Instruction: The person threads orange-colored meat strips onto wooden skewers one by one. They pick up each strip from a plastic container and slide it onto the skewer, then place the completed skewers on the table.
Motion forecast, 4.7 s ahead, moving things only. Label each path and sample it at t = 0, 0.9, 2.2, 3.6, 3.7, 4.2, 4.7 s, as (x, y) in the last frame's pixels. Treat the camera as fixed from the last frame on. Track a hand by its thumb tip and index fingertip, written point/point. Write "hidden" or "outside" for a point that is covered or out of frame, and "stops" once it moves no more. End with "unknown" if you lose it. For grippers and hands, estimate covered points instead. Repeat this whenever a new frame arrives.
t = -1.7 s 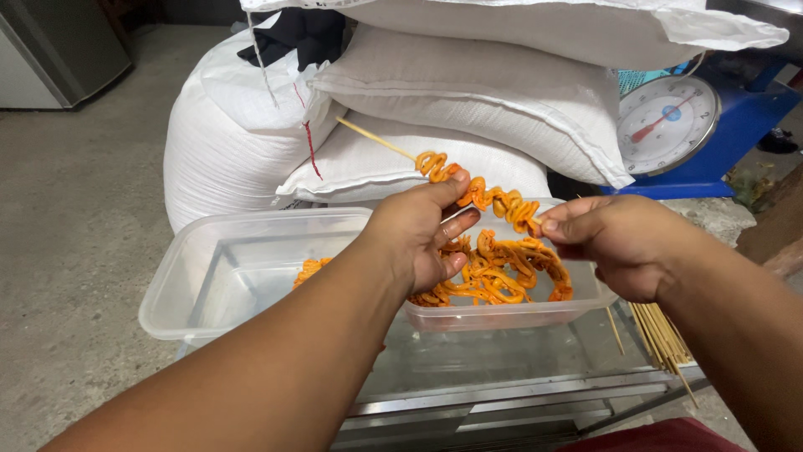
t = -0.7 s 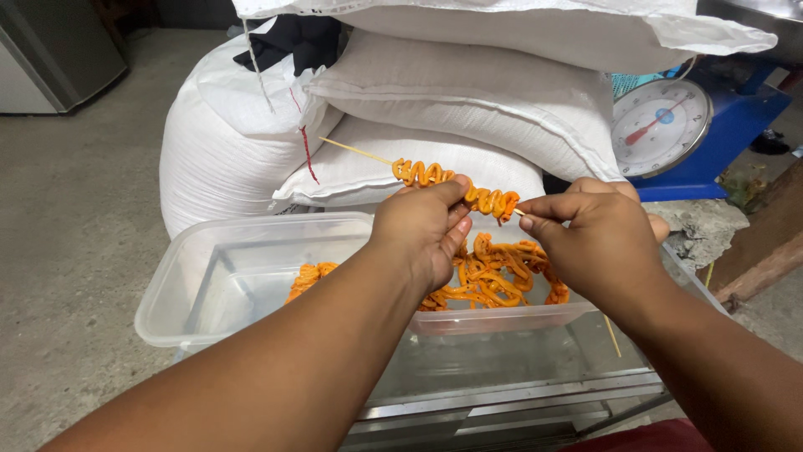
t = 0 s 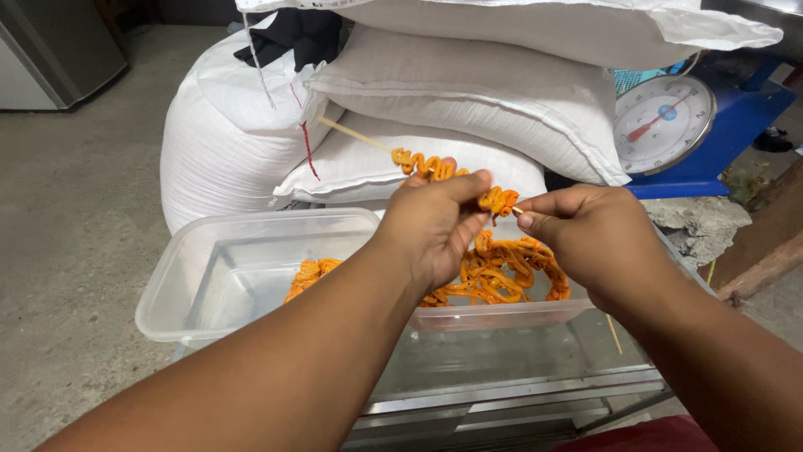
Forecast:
wooden skewer with orange meat: (445, 173) (442, 170) (457, 178) (503, 181) (508, 175) (526, 161) (531, 154)
thick orange meat strip: hidden hidden hidden (432, 229) (425, 221) (397, 225) hidden
left hand: (476, 181)/(452, 170) (500, 202)/(429, 171) (441, 164)/(372, 177) (445, 193)/(450, 184) (418, 186)/(420, 174) (387, 177)/(383, 165) (438, 296)/(431, 295)
right hand: (524, 219)/(522, 217) (514, 213)/(511, 216) (536, 215)/(541, 207) (582, 204)/(585, 201) (597, 192)/(598, 185) (630, 159)/(634, 148) (627, 158)/(631, 148)

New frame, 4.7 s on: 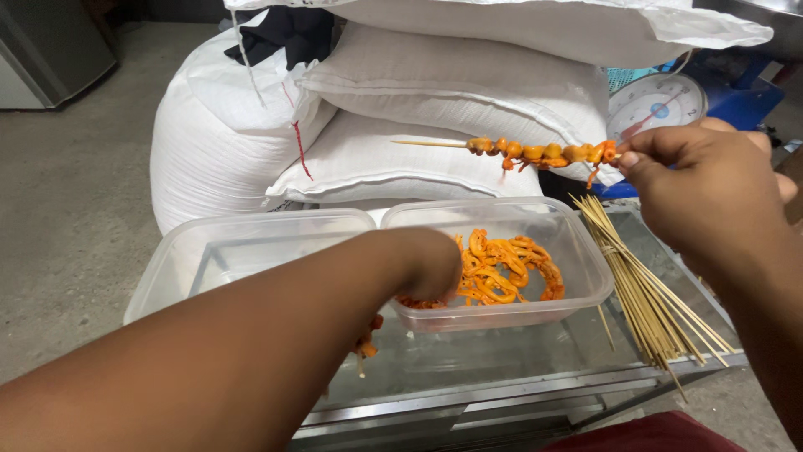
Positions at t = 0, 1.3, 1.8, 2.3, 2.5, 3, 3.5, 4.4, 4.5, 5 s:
wooden skewer with orange meat: (527, 152) (511, 196) (510, 189) (514, 185) (514, 176) (510, 172) (510, 172) (505, 171) (500, 172) (479, 177)
short orange meat strip: hidden (452, 208) (400, 172) (374, 157) (372, 155) (363, 158) (357, 160) (372, 138) (369, 132) (377, 126)
left hand: (435, 296)/(428, 294) (438, 213)/(445, 213) (405, 161)/(405, 156) (372, 164)/(369, 158) (366, 165)/(365, 150) (365, 164)/(364, 156) (362, 163)/(357, 154) (357, 132)/(366, 130) (349, 115)/(363, 121) (369, 113)/(386, 114)
right hand: (623, 155)/(627, 145) (595, 218)/(585, 223) (596, 212)/(583, 210) (615, 199)/(615, 193) (616, 189)/(615, 181) (612, 187)/(612, 175) (613, 182)/(614, 171) (609, 191)/(600, 193) (606, 201)/(591, 199) (568, 219)/(567, 224)

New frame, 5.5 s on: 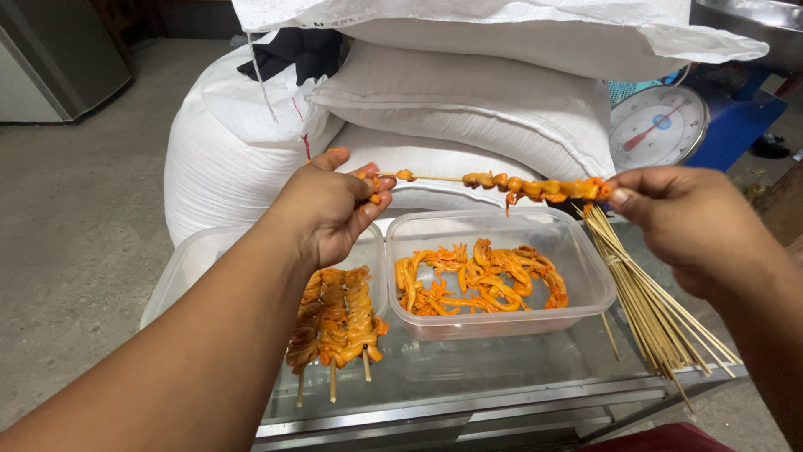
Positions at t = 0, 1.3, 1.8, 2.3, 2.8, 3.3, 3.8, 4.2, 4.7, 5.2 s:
wooden skewer with orange meat: (508, 183) (510, 176) (504, 178) (500, 183) (491, 192) (468, 196) (468, 198) (464, 199) stops
short orange meat strip: (383, 183) (391, 190) (388, 183) (382, 175) (373, 163) (365, 150) (381, 160) (387, 169) (421, 184) (413, 175)
left hand: (370, 188)/(340, 154) (377, 184)/(380, 188) (378, 176)/(384, 181) (361, 177)/(369, 167) (341, 156)/(352, 152) (354, 151)/(353, 154) (360, 160)/(371, 153) (381, 143)/(383, 160) (422, 161)/(417, 178) (433, 177)/(427, 179)
right hand: (616, 195)/(609, 198) (617, 167)/(622, 163) (609, 184)/(613, 174) (608, 189)/(602, 190) (596, 214)/(582, 216) (563, 232)/(561, 234) (556, 236)/(554, 241) (556, 236)/(556, 236) (553, 237)/(551, 243) (552, 238)/(546, 243)

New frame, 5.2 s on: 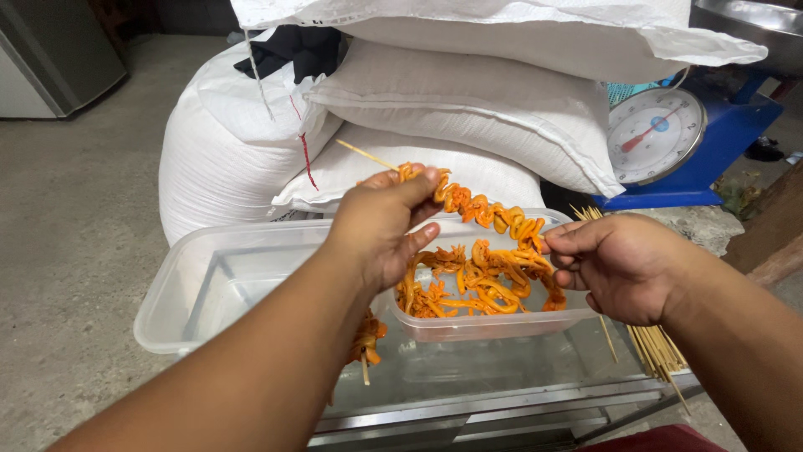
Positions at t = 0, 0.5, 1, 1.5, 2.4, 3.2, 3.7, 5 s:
wooden skewer with orange meat: (459, 200) (445, 196) (468, 193) (469, 192) (479, 189) (482, 191) (479, 202) (479, 206)
short orange meat strip: (413, 172) (399, 166) (430, 169) (430, 171) (436, 169) (433, 180) (427, 194) (431, 202)
small orange meat strip: hidden hidden hidden hidden (397, 170) (354, 164) (360, 189) (355, 196)
left hand: (433, 174)/(427, 177) (421, 171)/(416, 169) (422, 213)/(427, 212) (421, 303)/(425, 307) (397, 187)/(396, 175) (349, 175)/(349, 166) (355, 188)/(360, 178) (347, 189)/(357, 184)
right hand: (552, 237)/(545, 242) (544, 243)/(532, 247) (551, 252)/(542, 249) (555, 245)/(548, 243) (563, 232)/(559, 231) (587, 209)/(587, 199) (587, 210)/(583, 206) (580, 213)/(577, 213)

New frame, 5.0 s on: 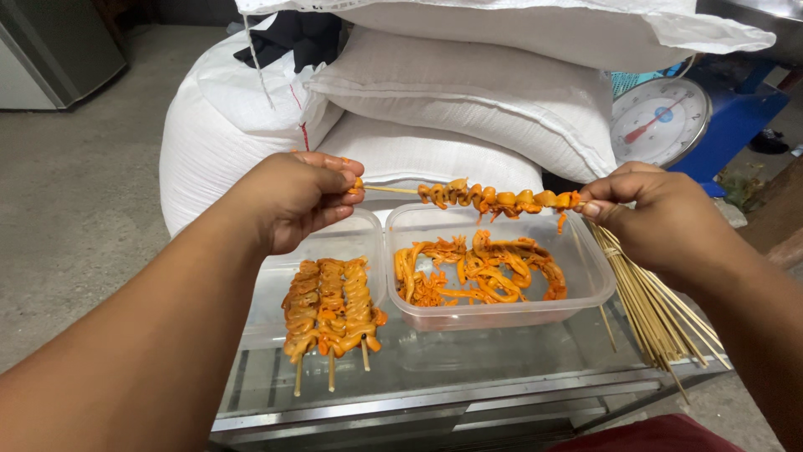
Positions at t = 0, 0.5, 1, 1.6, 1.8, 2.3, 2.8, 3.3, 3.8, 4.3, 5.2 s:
wooden skewer with orange meat: (481, 197) (477, 193) (465, 186) (453, 186) (453, 184) (458, 179) (474, 167) (481, 163) (483, 163) (482, 168) (487, 169)
short orange meat strip: (432, 193) (431, 186) (419, 165) (412, 167) (418, 165) (429, 155) (439, 146) (449, 143) (450, 142) (449, 148) (454, 150)
small orange meat strip: (355, 186) (351, 169) (355, 128) (400, 149) (394, 148) (407, 144) (426, 135) (436, 132) (436, 132) (436, 138) (441, 141)
left hand: (347, 179)/(357, 174) (337, 165)/(352, 159) (344, 121)/(361, 130) (397, 143)/(399, 155) (411, 145)/(413, 151) (428, 154)/(424, 147) (417, 288)/(414, 272) (435, 263)/(442, 260) (447, 266)/(469, 243) (411, 291)/(432, 293) (436, 254)/(446, 242)
right hand: (583, 205)/(579, 205) (579, 214)/(573, 214) (567, 232)/(561, 234) (551, 236)/(545, 239) (546, 237)/(542, 242) (551, 233)/(545, 239) (557, 219)/(554, 224) (563, 218)/(565, 218) (566, 214)/(565, 215) (568, 217)/(568, 218) (574, 217)/(567, 219)

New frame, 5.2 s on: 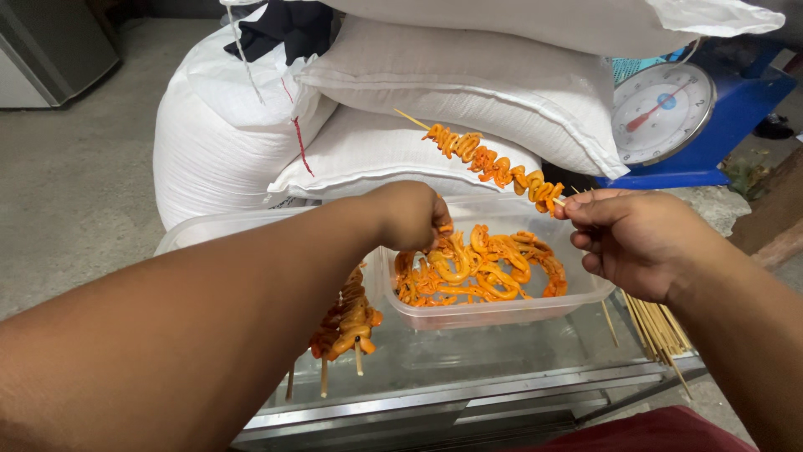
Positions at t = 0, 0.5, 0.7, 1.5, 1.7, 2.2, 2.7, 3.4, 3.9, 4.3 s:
wooden skewer with orange meat: (484, 161) (484, 163) (484, 166) (480, 167) (479, 169) (466, 172) (424, 171) (477, 146) (453, 161) (468, 165)
short orange meat strip: (450, 142) (452, 147) (450, 150) (447, 152) (447, 153) (434, 154) (386, 147) (446, 117) (423, 139) (427, 152)
small orange meat strip: (437, 133) (438, 138) (436, 141) (433, 143) (433, 144) (421, 145) (370, 133) (430, 99) (406, 125) (407, 145)
long orange meat strip: hidden (506, 282) (506, 282) (492, 288) (496, 278) (474, 238) (488, 254) (468, 190) (415, 221) (393, 221)
left hand: (434, 248)/(445, 236) (447, 288)/(490, 280) (442, 315)/(487, 290) (449, 305)/(460, 311) (479, 276)/(463, 270) (451, 211)/(460, 228) (481, 231)/(500, 240) (395, 157)/(386, 186) (414, 169)/(414, 171) (404, 176)/(400, 164)
right hand: (574, 208)/(567, 210) (574, 208)/(569, 211) (572, 211)/(569, 213) (568, 210)/(567, 212) (567, 210)/(566, 211) (546, 219)/(540, 227) (512, 234)/(507, 239) (552, 219)/(553, 220) (544, 227)/(538, 229) (569, 199)/(560, 200)

